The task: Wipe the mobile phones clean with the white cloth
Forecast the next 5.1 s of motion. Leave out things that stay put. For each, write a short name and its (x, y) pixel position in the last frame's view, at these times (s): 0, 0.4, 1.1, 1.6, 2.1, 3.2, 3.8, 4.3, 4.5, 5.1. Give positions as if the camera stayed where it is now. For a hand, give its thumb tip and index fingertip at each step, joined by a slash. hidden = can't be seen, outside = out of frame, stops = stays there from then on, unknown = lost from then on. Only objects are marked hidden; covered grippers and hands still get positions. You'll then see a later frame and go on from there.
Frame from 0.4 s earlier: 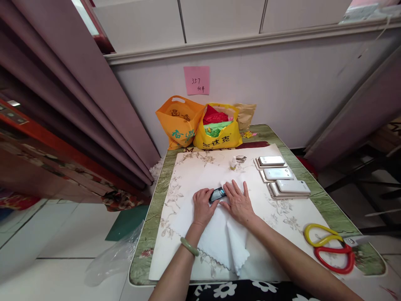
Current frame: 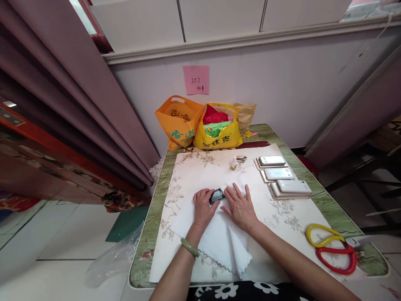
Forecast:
right hand: (222, 206)/(224, 190) (222, 212)/(224, 194) (220, 204)/(222, 189) (229, 200)/(231, 187) (222, 206)/(222, 192) (227, 206)/(228, 192) (222, 215)/(221, 200) (224, 211)/(224, 196) (227, 202)/(227, 190) (223, 209)/(223, 194)

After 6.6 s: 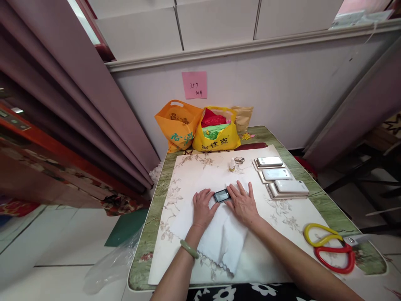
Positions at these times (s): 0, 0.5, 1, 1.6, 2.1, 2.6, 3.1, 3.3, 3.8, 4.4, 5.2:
right hand: (226, 201)/(227, 188) (222, 205)/(223, 191) (217, 208)/(217, 194) (224, 213)/(215, 199) (235, 203)/(227, 188) (229, 210)/(220, 195) (243, 201)/(237, 188) (244, 194)/(240, 189) (234, 189)/(230, 182) (223, 201)/(221, 187) (220, 203)/(217, 190)

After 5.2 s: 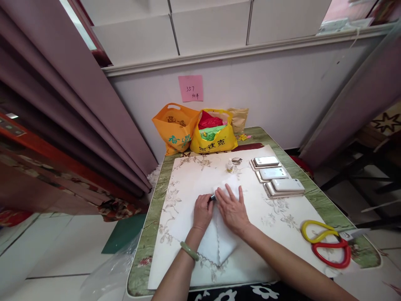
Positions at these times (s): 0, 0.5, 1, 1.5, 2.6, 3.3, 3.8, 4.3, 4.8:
right hand: (219, 204)/(216, 191) (221, 202)/(218, 190) (230, 195)/(226, 184) (234, 194)/(231, 182) (230, 200)/(223, 187) (231, 198)/(225, 185) (236, 198)/(233, 184) stops

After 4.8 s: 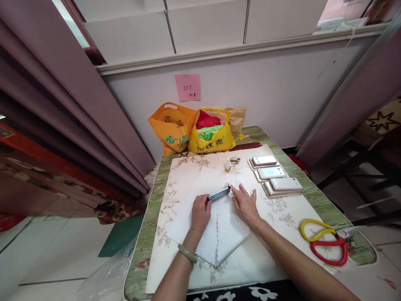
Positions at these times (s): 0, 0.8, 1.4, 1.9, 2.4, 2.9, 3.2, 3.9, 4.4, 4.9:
small dark mobile phone: (219, 194) (216, 196) (217, 195) (215, 195) (215, 193) (212, 197) (214, 195) (213, 198) stops
right hand: (236, 197)/(230, 186) (219, 209)/(211, 195) (225, 203)/(219, 189) (230, 197)/(225, 186) (226, 192)/(226, 185) (216, 207)/(208, 201) (226, 194)/(219, 187) (216, 208)/(210, 198) (217, 205)/(215, 192) (214, 211)/(212, 197)

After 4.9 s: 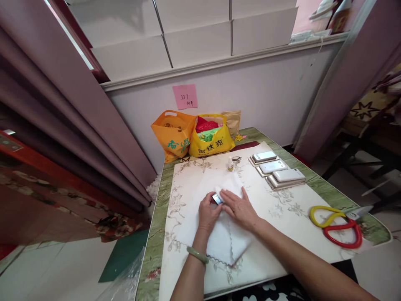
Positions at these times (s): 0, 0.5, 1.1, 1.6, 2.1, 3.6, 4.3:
right hand: (223, 207)/(219, 195) (225, 204)/(222, 191) (221, 207)/(220, 191) (222, 208)/(220, 192) (225, 196)/(228, 184) (234, 198)/(230, 187) (232, 202)/(224, 186)

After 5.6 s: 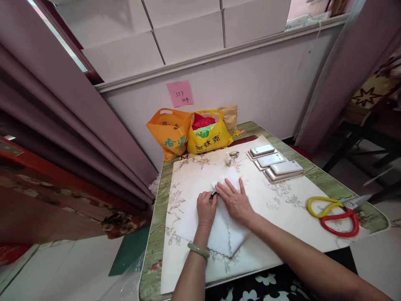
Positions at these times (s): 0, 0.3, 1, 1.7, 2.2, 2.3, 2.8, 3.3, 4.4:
right hand: (225, 200)/(215, 187) (222, 204)/(212, 191) (214, 207)/(210, 190) (219, 200)/(216, 185) (221, 203)/(219, 189) (223, 199)/(222, 185) (230, 195)/(227, 180) (239, 178)/(237, 180) (218, 188)/(214, 189)

